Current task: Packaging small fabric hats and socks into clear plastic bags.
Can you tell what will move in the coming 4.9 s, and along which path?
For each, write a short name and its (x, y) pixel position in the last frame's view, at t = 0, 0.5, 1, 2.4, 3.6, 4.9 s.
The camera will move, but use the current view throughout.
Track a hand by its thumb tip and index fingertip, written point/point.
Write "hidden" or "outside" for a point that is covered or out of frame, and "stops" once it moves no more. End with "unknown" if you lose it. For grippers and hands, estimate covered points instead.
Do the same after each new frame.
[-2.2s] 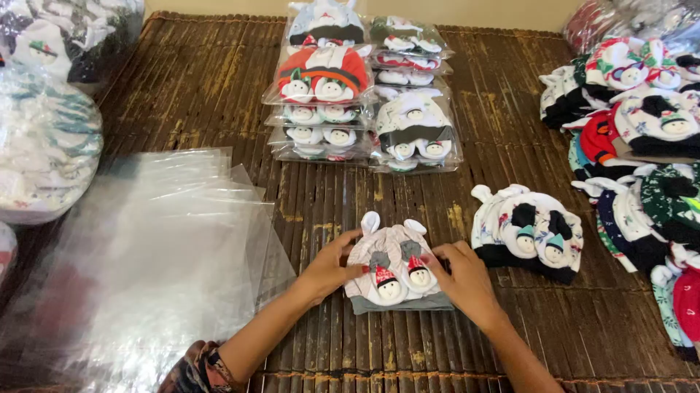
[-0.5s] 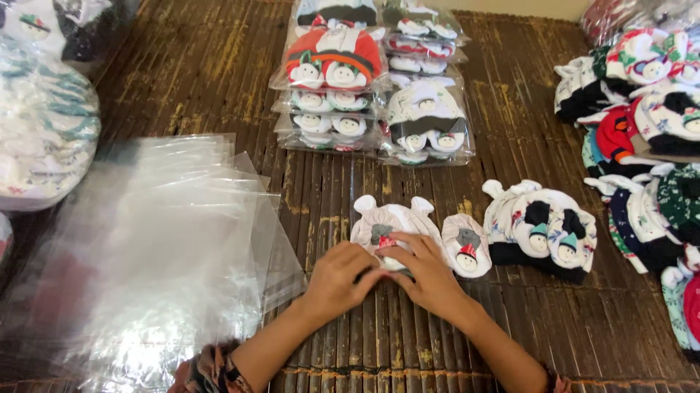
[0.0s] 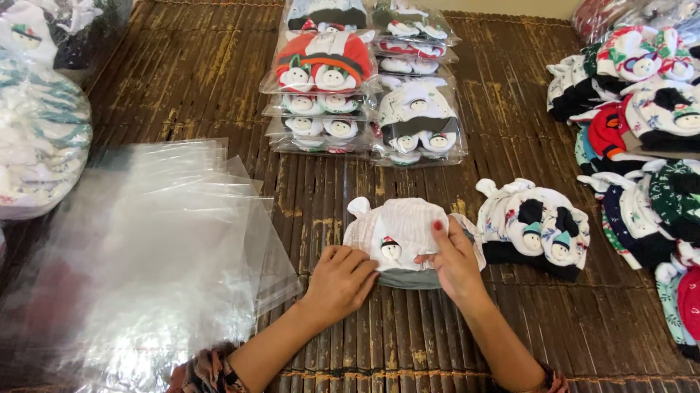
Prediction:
pale pink eared hat with grey brim: (388, 246) (388, 243) (399, 230) (391, 236) (391, 238) (388, 226)
pink sock with red-capped face: (421, 229) (427, 232) (385, 265) (382, 281) (389, 279) (389, 279)
pink sock with red-capped face: (470, 238) (470, 238) (470, 238) (470, 238) (458, 241) (417, 273)
left hand: (377, 270)/(375, 266) (371, 267)/(375, 262) (374, 251)/(371, 240) (366, 278)/(377, 256) (357, 278)/(367, 277) (412, 253)/(411, 251)
right hand: (436, 221)/(427, 221) (439, 220)/(430, 217) (393, 288)/(382, 273) (384, 286)/(390, 268) (468, 272)/(457, 247) (409, 302)/(399, 282)

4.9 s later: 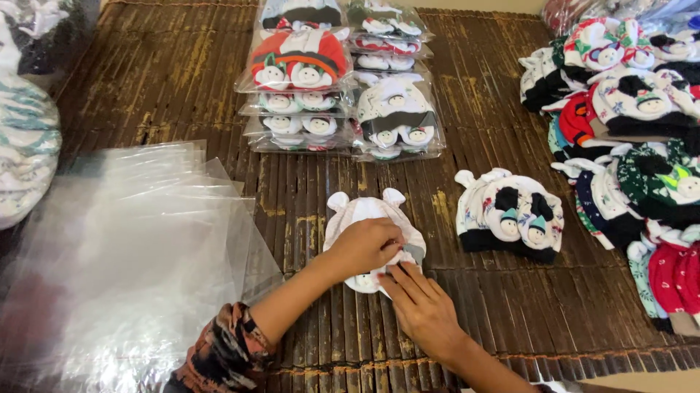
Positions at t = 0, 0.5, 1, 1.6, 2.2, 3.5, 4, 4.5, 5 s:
pink sock with red-capped face: (400, 266) (407, 275) stops
clear plastic bag: hidden hidden hidden hidden hidden hidden (189, 277) (226, 248) (369, 232)
left hand: (395, 246)/(394, 245) (402, 254)/(405, 249) (400, 261)/(404, 251) (395, 263)/(402, 262) (367, 270)/(381, 260) (320, 267)/(332, 263) (189, 258)/(188, 262) (267, 212)/(264, 207) (401, 316)/(415, 259)
right hand: (394, 296)/(383, 276) (407, 291)/(402, 263) (411, 274)/(427, 259) (420, 271)/(419, 268) (423, 258)/(420, 254) (418, 249)/(410, 244) (421, 257)/(419, 256) (394, 262)/(387, 235) (413, 245)/(408, 248)

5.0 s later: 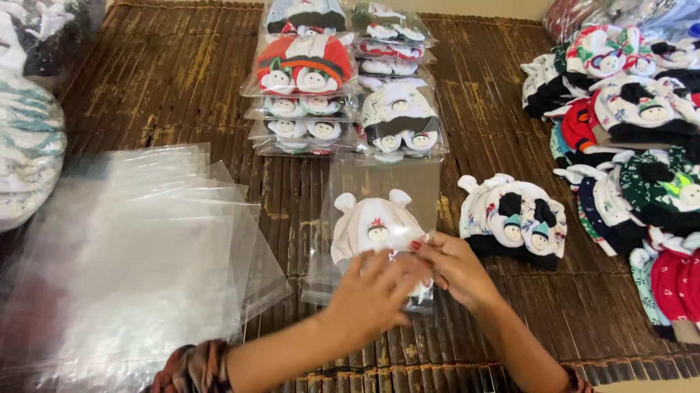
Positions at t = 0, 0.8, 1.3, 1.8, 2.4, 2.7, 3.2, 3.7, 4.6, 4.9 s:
pale pink eared hat with grey brim: (375, 230) (379, 231) (430, 285) (443, 286) (444, 294) (492, 303) (429, 284) (443, 290) (434, 283) (428, 287)
pink sock with red-capped face: (382, 274) (382, 274) (451, 332) (469, 328) (459, 341) (455, 336) (447, 327) hidden hidden (441, 329)
pink sock with red-capped face: (414, 278) (413, 280) (490, 312) (492, 322) (494, 335) (492, 329) (490, 319) (487, 308) (484, 303) (474, 317)
clear plastic bag: (375, 235) (383, 218) (387, 236) (382, 233) (379, 215) (383, 224) (380, 221) (387, 220) (388, 227) (385, 229)
left hand: (407, 320)/(421, 263) (378, 275)/(387, 262) (369, 305)/(382, 290) (374, 295)/(393, 282) (389, 260)/(395, 255) (399, 273)/(404, 271) (400, 272)/(402, 266) (407, 252)/(428, 239) (425, 281)/(437, 264) (418, 281)/(437, 253)
right hand: (419, 248)/(413, 252) (403, 253)/(423, 244) (469, 282)/(463, 257) (463, 281)/(480, 265) (462, 300)/(461, 277) (526, 329)/(528, 281) (431, 295)/(444, 248) (403, 305)/(401, 285) (404, 318)/(403, 276) (471, 270)/(474, 244)

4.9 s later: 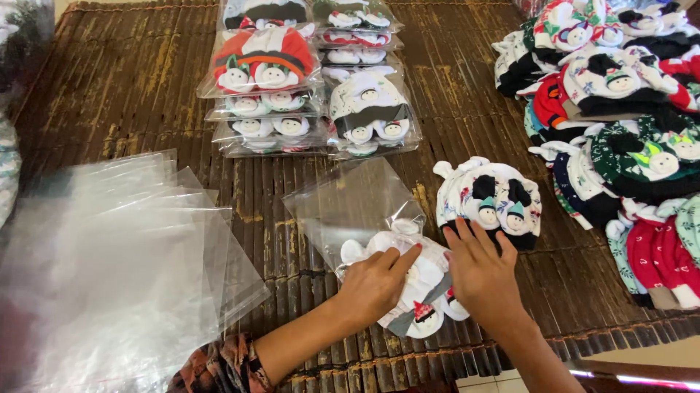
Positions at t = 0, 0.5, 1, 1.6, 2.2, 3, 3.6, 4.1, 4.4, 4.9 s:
pale pink eared hat with grey brim: (407, 278) (395, 285) (399, 268) (398, 264) (392, 251) (378, 230) (374, 210) (374, 230) (374, 223) (375, 213)
pink sock with red-capped face: (423, 319) (402, 337) (392, 326) (392, 316) (384, 299) (378, 276) (371, 249) (372, 253) (372, 255) (373, 258)
pink sock with red-capped face: (455, 305) (444, 328) (432, 319) (432, 315) (424, 300) (412, 272) (405, 242) (415, 270) (414, 264) (411, 255)
clear plastic bag: (361, 224) (359, 229) (393, 218) (382, 226) (380, 223) (375, 227) (373, 213) (380, 242) (380, 234) (385, 238)
left hand: (398, 273)/(415, 244) (416, 259)/(421, 245) (421, 282)/(425, 262) (394, 311)/(382, 273) (374, 299)/(371, 269) (349, 287)/(370, 264) (370, 256)/(376, 250) (396, 291)/(405, 264) (402, 293)/(411, 267) (390, 304)/(402, 285)
right hand: (450, 258)/(451, 231) (426, 293)/(423, 272) (440, 286)/(440, 261) (443, 285)/(447, 270) (437, 287)/(456, 248) (415, 287)/(409, 251) (415, 253)/(437, 255) (405, 352)/(398, 332) (384, 303)/(380, 267) (396, 315)/(400, 266)

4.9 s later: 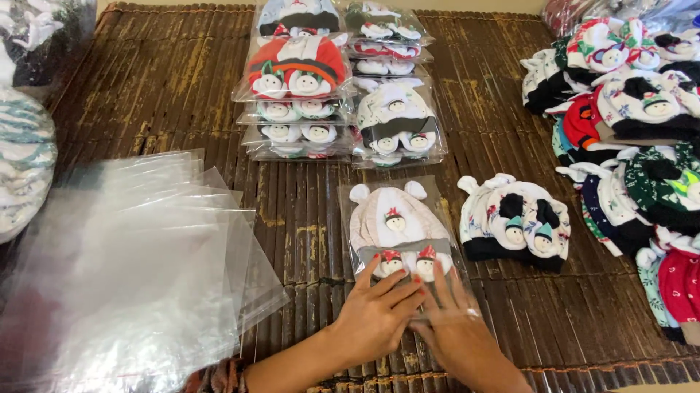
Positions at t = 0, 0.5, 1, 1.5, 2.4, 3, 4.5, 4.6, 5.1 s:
pale pink eared hat with grey brim: (395, 221) (397, 218) (398, 219) (395, 220) (388, 220) (442, 115) (392, 81) stops
pink sock with red-capped face: (390, 266) (389, 260) (388, 259) (386, 256) (380, 259) (418, 163) (388, 116) stops
pink sock with red-capped face: (429, 265) (427, 262) (425, 261) (424, 258) (417, 260) (457, 170) (420, 116) stops
clear plastic bag: (404, 247) (406, 249) (406, 253) (402, 248) (391, 232) (444, 128) (397, 91) stops
white floral eared hat with black brim: (514, 223) (514, 223) (514, 223) (514, 223) (514, 223) (514, 223) (515, 217) (523, 209) (373, 261)
white floral sock with teal-capped face: (512, 222) (512, 222) (512, 222) (512, 222) (512, 222) hidden hidden hidden (367, 267)
white floral sock with teal-capped face: (544, 229) (544, 229) (544, 229) (544, 229) (544, 229) (544, 229) hidden hidden (401, 262)
left hand: (408, 314)/(421, 296) (358, 276)/(350, 239) (350, 275)/(342, 249) (352, 278)/(351, 278) (350, 257)/(336, 236) (381, 145)/(395, 132) (393, 260)/(398, 244) (391, 259)/(397, 244) (343, 228)/(353, 237)
right hand: (411, 325)/(417, 275) (470, 260)/(465, 272) (468, 267)/(463, 271) (463, 263)/(458, 267) (447, 255)/(450, 240) (472, 168)/(480, 155) (528, 226)/(511, 202) (542, 210)/(531, 186) (384, 297)/(368, 257)

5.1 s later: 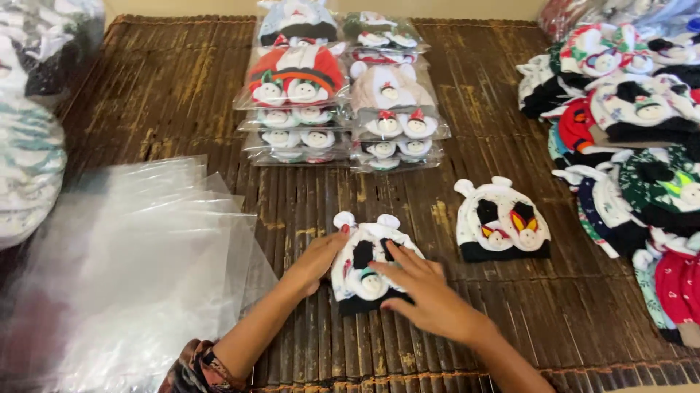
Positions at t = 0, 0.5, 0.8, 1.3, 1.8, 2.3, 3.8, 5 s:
white floral eared hat with black brim: (374, 267) (378, 270) (378, 270) (378, 270) (382, 264) (380, 260) stops
white floral sock with teal-capped face: (367, 273) (364, 275) (367, 277) (364, 276) (364, 264) (430, 243) (375, 296) (370, 306)
white floral sock with teal-capped face: (399, 267) (394, 273) (398, 276) (435, 240) stops
left hand: (345, 235)/(355, 244) (363, 272)/(357, 235) (360, 276)/(362, 250) (364, 271)/(363, 229) (359, 249)/(359, 223) (368, 290)/(364, 285) (362, 296)/(365, 275) (346, 306)/(352, 298)
right hand: (384, 303)/(369, 264) (398, 281)/(411, 265) (394, 298)/(408, 277) (441, 256)/(448, 242) (376, 292)/(365, 270) (459, 236)/(438, 232) (378, 305)/(380, 282) (378, 293)/(379, 289)

